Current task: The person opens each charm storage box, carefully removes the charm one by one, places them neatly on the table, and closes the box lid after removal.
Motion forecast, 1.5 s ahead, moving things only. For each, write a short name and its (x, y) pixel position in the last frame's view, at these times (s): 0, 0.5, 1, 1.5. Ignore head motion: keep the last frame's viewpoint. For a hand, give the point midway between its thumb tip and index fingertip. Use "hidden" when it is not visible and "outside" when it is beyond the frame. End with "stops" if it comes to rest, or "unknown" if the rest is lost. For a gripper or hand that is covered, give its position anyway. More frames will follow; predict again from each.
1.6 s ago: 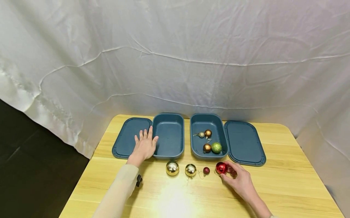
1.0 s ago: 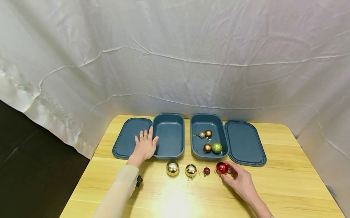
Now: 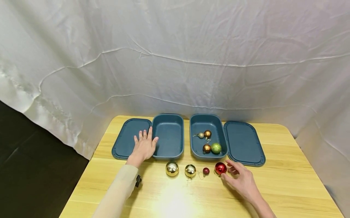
left hand: (155, 132) (164, 131) (190, 136) (195, 138)
right hand: (225, 168) (228, 152) (212, 136) (204, 132)

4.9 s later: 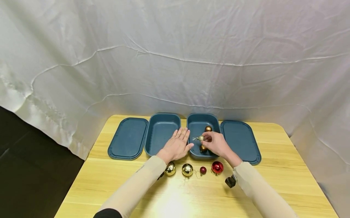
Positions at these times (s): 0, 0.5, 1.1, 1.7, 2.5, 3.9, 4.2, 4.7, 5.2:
small gold glitter bauble: (201, 138) (204, 147) (189, 162) (173, 184) (169, 191) stops
right hand: (203, 139) (206, 148) (191, 163) (174, 185) (171, 193) (170, 193) (170, 193) (171, 192) (179, 176)

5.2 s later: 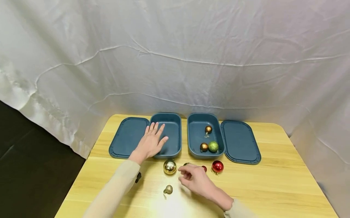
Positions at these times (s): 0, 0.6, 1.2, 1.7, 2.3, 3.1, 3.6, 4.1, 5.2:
copper bauble: (204, 147) (204, 147) (204, 147) (204, 147) (203, 146) (204, 145) (205, 148) (202, 156) (190, 182)
left hand: (167, 131) (186, 133) (192, 138) stops
right hand: (180, 175) (203, 147) (206, 146) (206, 144) (204, 145) (205, 145) (205, 149) (202, 158) (190, 185)

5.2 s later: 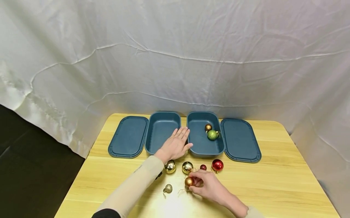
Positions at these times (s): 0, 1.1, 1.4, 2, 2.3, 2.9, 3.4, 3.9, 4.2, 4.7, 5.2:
copper bauble: (189, 182) (188, 188) stops
green glitter bauble: (212, 135) (212, 135) (212, 135) (212, 135) (212, 135) (212, 134) (210, 132) (205, 134) stops

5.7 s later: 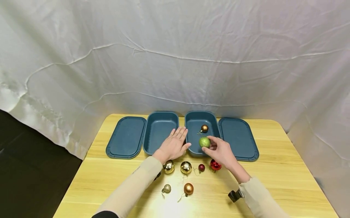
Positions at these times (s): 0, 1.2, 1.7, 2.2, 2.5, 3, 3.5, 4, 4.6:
green glitter bauble: (205, 143) (205, 161) (202, 171) (202, 178) (201, 182) (203, 185) stops
right hand: (206, 142) (205, 161) (203, 172) (202, 178) (202, 183) stops

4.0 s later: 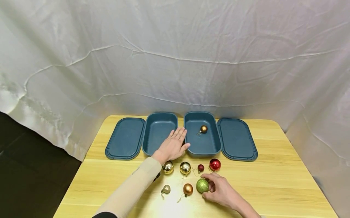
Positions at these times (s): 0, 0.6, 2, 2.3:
right hand: (202, 186) (203, 185) (207, 128) (205, 126)

